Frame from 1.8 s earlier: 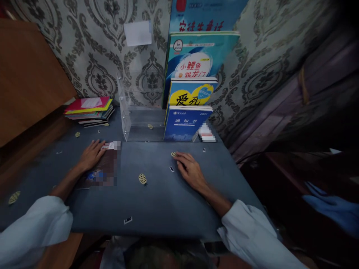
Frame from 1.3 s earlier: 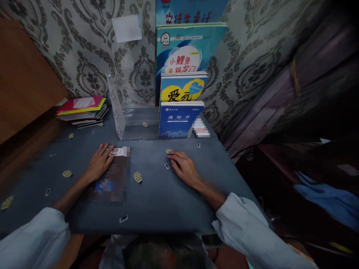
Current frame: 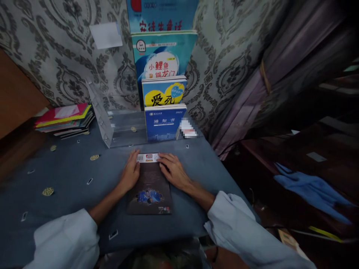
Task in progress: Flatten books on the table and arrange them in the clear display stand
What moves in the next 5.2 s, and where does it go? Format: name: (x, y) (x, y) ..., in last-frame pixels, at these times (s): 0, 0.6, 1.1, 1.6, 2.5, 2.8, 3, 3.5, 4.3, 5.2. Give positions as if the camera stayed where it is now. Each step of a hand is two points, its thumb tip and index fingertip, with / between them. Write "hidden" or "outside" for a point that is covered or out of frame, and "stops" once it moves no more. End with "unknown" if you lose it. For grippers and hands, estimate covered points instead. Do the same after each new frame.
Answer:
paperback with blue front and brown back cover: (149, 182) (149, 181) (150, 181) (150, 181) (151, 174) stops
left hand: (137, 162)/(140, 151) (130, 158)/(134, 147) (128, 158)/(132, 146) (132, 160)/(137, 150) (134, 156)/(139, 150) (144, 158)/(149, 153) (156, 159)/(160, 152) (155, 160)/(163, 155) (155, 196)/(174, 199) (130, 155)/(136, 144)
right hand: (160, 164)/(153, 161) (158, 163)/(152, 157) (130, 173)/(128, 161) (153, 170)/(150, 158) (160, 150)/(154, 146) (162, 146)/(157, 143) (164, 144)/(157, 142) (162, 147)/(155, 145) (159, 150)/(154, 146) (144, 161)/(139, 156)

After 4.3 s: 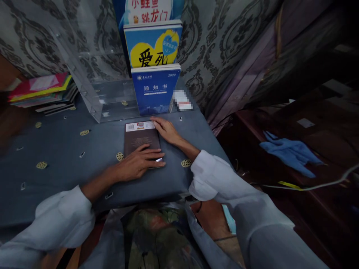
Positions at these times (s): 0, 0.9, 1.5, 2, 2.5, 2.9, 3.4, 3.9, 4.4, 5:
paperback with blue front and brown back cover: (143, 145) (144, 145) (142, 146) (140, 145) (141, 145) (140, 146) (143, 144) (142, 143) (138, 147) (129, 135)
left hand: (148, 164)/(166, 165) (122, 128)/(128, 117) (123, 130)/(129, 118) (123, 130)/(129, 119) (127, 132)/(131, 123) (133, 141)/(138, 135) (157, 168)/(155, 154) (155, 167)/(157, 157) (139, 169)/(146, 163) (129, 139)/(133, 138)
right hand: (152, 122)/(147, 119) (137, 134)/(132, 129) (129, 149)/(123, 146) (129, 176)/(123, 173) (138, 182)/(127, 180) (166, 171)/(155, 164) (169, 163)/(159, 157) (169, 163)/(160, 154) (146, 187)/(139, 169) (135, 146)/(128, 142)

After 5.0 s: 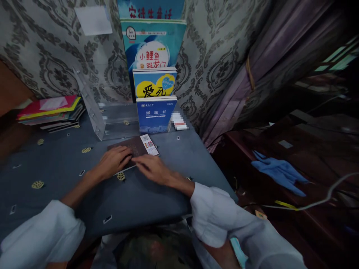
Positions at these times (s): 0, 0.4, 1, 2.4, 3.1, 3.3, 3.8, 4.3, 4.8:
paperback with blue front and brown back cover: (131, 153) (132, 153) (132, 153) (133, 153) (134, 154) (133, 154) (132, 155) (134, 159) (145, 166)
left hand: (131, 157)/(133, 156) (149, 143)/(151, 139) (150, 149)/(155, 147) (110, 148)/(118, 141) (116, 153)/(122, 148) (116, 153)/(122, 148) (117, 154)/(122, 148) (123, 161)/(123, 153) (137, 166)/(136, 165)
right hand: (136, 164)/(129, 160) (159, 143)/(154, 139) (159, 139)/(155, 137) (115, 162)/(111, 154) (117, 184)/(108, 176) (121, 186)/(112, 178) (149, 167)/(143, 154) (152, 160)/(148, 152) (157, 153)/(154, 148)

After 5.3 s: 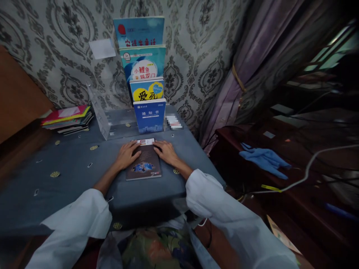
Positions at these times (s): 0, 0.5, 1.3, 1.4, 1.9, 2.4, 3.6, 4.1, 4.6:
paperback with blue front and brown back cover: (144, 159) (144, 158) (144, 158) (143, 158) (144, 158) (144, 159) (144, 159) (143, 164) (146, 186)
left hand: (140, 151)/(140, 143) (139, 149)/(141, 143) (138, 149)/(140, 143) (138, 149)/(141, 143) (138, 149)/(141, 143) (149, 148)/(154, 141) (152, 150)/(155, 141) (152, 153)/(156, 144) (156, 172)/(161, 158)
right hand: (154, 147)/(151, 143) (155, 147)/(151, 143) (155, 147)/(151, 143) (155, 148)/(151, 143) (155, 147)/(151, 143) (156, 148)/(150, 144) (159, 163)/(151, 157) (158, 194)/(153, 169) (172, 203)/(157, 195)

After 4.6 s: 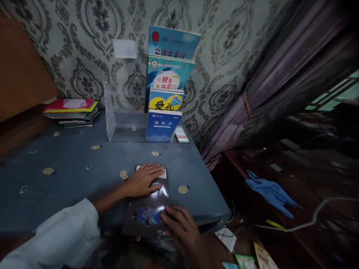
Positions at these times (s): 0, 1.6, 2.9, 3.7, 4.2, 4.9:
paperback with blue front and brown back cover: (148, 202) (151, 167) stops
left hand: (160, 187)/(167, 172) (145, 166)/(144, 158) (159, 157)/(163, 150) (159, 176)/(167, 174) (152, 169)/(160, 166) (142, 152)/(147, 147)
right hand: (174, 226)/(160, 215) (160, 156)/(163, 156) (163, 159)/(165, 146) (164, 154)/(161, 145) (161, 157)/(159, 151) (131, 180)/(131, 168)

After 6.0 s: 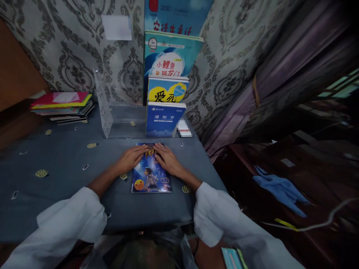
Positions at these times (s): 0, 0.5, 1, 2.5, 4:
left hand: (143, 154)/(150, 151) (142, 154)/(147, 147) (141, 153)/(141, 145) (147, 159)/(142, 146) (153, 157)/(165, 151)
right hand: (155, 156)/(151, 148) (156, 157)/(157, 146) (154, 171)/(159, 156) (154, 171)/(159, 156) (165, 161)/(170, 148)

